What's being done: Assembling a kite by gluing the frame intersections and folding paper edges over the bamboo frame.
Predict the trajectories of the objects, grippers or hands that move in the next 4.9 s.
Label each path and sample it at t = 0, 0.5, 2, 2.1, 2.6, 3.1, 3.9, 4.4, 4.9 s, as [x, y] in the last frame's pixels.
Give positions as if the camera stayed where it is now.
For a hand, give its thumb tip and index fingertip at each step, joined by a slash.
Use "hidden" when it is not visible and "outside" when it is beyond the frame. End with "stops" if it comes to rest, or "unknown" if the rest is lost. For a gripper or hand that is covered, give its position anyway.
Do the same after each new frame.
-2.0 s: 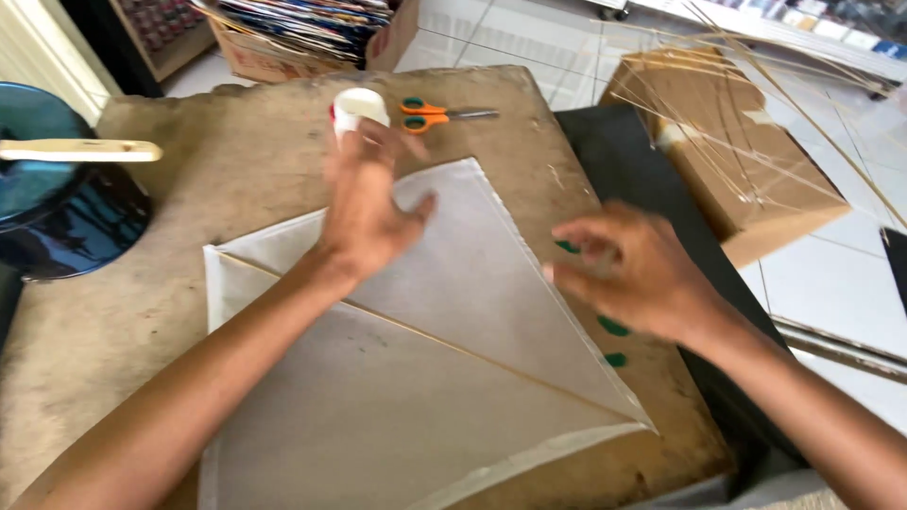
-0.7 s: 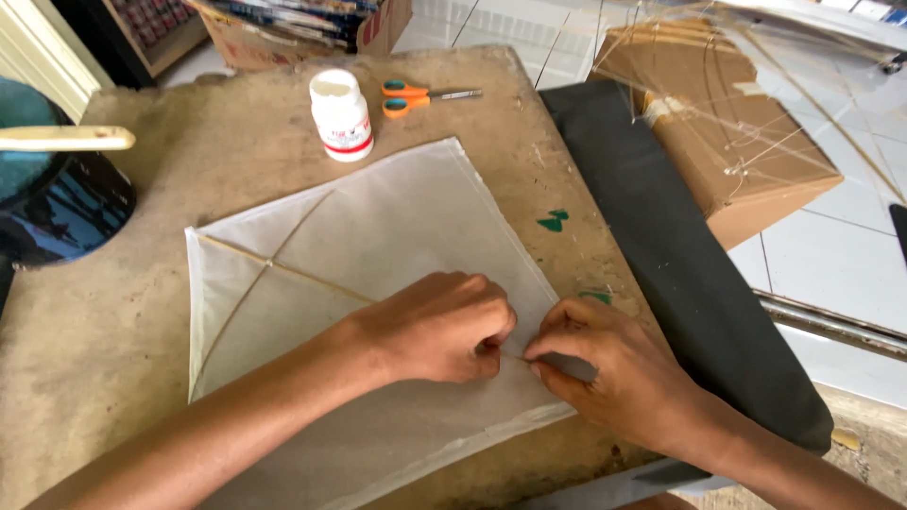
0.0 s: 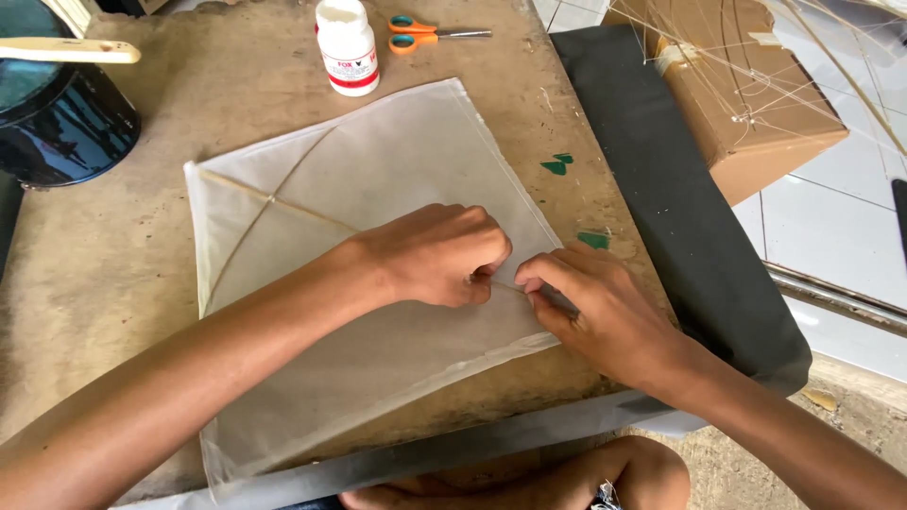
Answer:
white paper kite with bamboo frame: [366, 248] [358, 317] [357, 303] [358, 302] [360, 300] [362, 302] [354, 297] [338, 295] [331, 295]
left hand: [469, 277]/[454, 273] [480, 286]/[477, 285] [450, 189]/[436, 143] [448, 191]/[440, 148] [450, 172]/[444, 152] [451, 150]/[445, 159] [435, 140]/[427, 147] [421, 127]/[414, 136] [487, 157]/[470, 137]
right hand: [533, 296]/[525, 290] [538, 277]/[529, 272] [478, 185]/[465, 135] [482, 184]/[465, 134] [486, 176]/[462, 126] [475, 160]/[454, 110] [455, 132]/[436, 85] [497, 141]/[462, 82] [500, 142]/[467, 80]

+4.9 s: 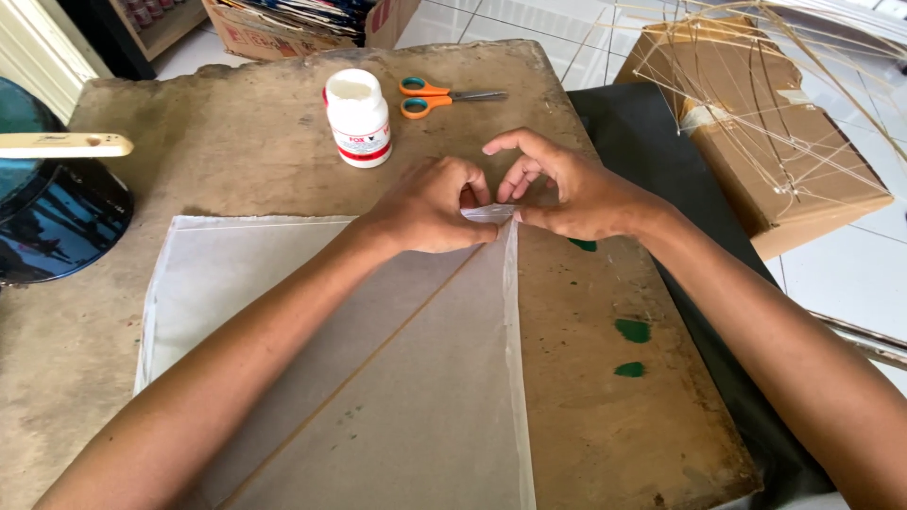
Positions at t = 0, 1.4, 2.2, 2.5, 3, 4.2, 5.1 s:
left hand: [509, 236]/[487, 210] [515, 227]/[494, 216] [477, 221]/[488, 215] [477, 220]/[487, 211] [487, 213]/[490, 208] [470, 219]/[485, 208] [470, 222]/[476, 219]
right hand: [522, 219]/[485, 153] [519, 214]/[493, 153] [513, 219]/[490, 161] stops

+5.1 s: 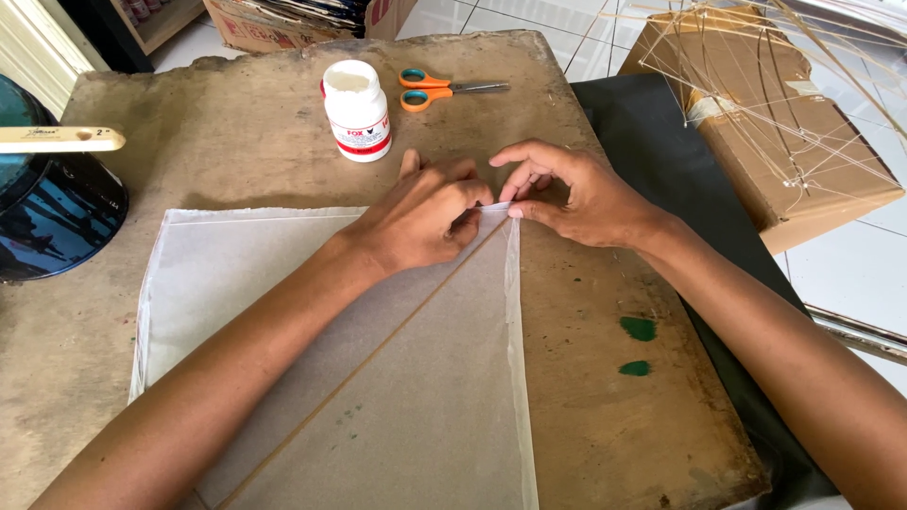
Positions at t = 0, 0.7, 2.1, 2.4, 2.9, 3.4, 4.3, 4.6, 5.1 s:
left hand: [471, 218]/[477, 214] [470, 221]/[476, 218] [469, 227]/[468, 226] [469, 228]/[469, 228] [469, 227]/[470, 227] [466, 230]/[469, 229] [444, 235]/[461, 215] [404, 231]/[422, 208] [400, 225]/[417, 209]
right hand: [512, 214]/[486, 161] [520, 207]/[490, 156] [521, 214]/[483, 161] [535, 216]/[489, 150] [539, 217]/[487, 156] [535, 216]/[481, 156] [489, 232]/[474, 153] [463, 231]/[444, 159] [451, 224]/[428, 162]

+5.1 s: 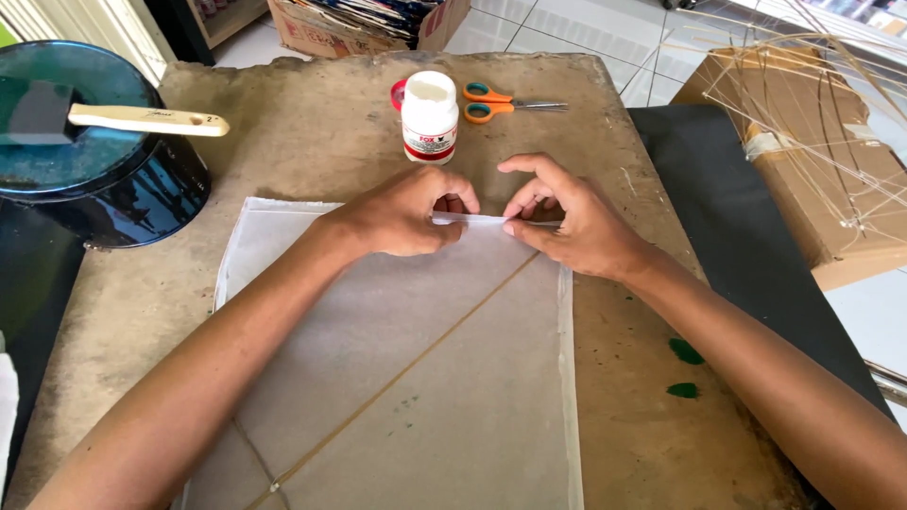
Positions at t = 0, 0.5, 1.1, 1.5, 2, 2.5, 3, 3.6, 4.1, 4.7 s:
left hand: [460, 229]/[475, 216] [482, 257]/[487, 203] [500, 275]/[494, 194] [501, 275]/[491, 198] [514, 272]/[496, 198] [490, 236]/[489, 207] [476, 230]/[479, 219] [468, 229]/[478, 218] [459, 235]/[478, 223] [461, 230]/[473, 230]
right hand: [509, 233]/[494, 172] [507, 232]/[493, 171] [509, 226]/[493, 170] [510, 223]/[495, 167] [520, 221]/[507, 161] [522, 221]/[506, 160] [525, 237]/[508, 168] [546, 237]/[529, 179] [546, 242]/[525, 184] [550, 243]/[524, 191]

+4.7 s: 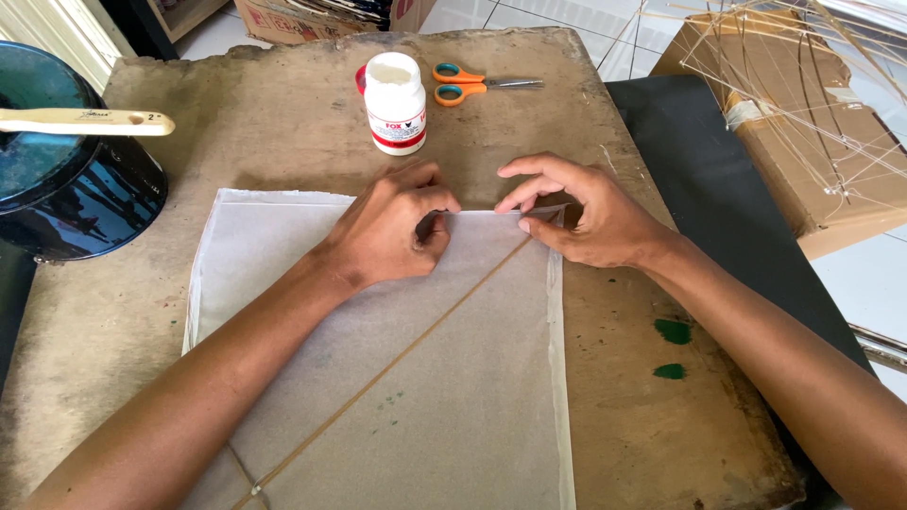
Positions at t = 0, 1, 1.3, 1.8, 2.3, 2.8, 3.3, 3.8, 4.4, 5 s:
left hand: [436, 220]/[449, 219] [442, 235]/[457, 227] [441, 235]/[452, 234] [440, 236]/[444, 238] [440, 233]/[457, 218] [397, 228]/[415, 214] [396, 225]/[411, 212] [390, 224]/[402, 213] [366, 217]/[384, 205] [377, 224]/[380, 198]
right hand: [528, 229]/[497, 175] [530, 228]/[489, 187] [532, 228]/[492, 186] [573, 217]/[518, 168] [552, 217]/[514, 162] [489, 231]/[472, 167] [461, 225]/[444, 170] [438, 224]/[417, 166] [435, 222]/[421, 165] [420, 226]/[408, 164]

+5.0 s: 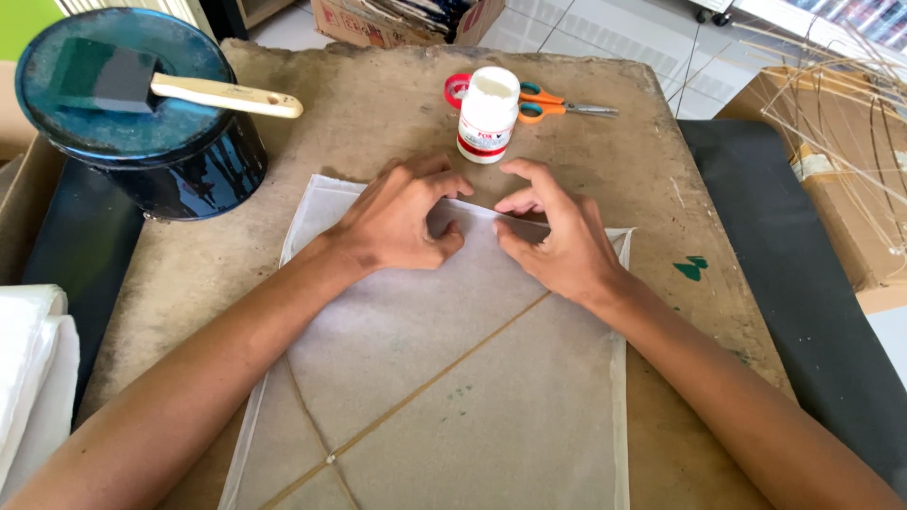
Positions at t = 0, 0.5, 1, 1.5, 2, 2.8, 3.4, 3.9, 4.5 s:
left hand: [457, 224]/[464, 200] [475, 241]/[475, 196] [490, 269]/[480, 192] [493, 278]/[480, 194] [491, 275]/[467, 210] [476, 250]/[471, 203] [449, 221]/[467, 215] [457, 237]/[482, 224] [459, 237]/[485, 225]
right hand: [499, 232]/[500, 172] [489, 219]/[486, 156] [491, 214]/[486, 154] [493, 212]/[493, 149] [493, 214]/[489, 156] [517, 229]/[511, 175] [525, 238]/[508, 183] [540, 247]/[514, 182] [540, 249]/[514, 182]

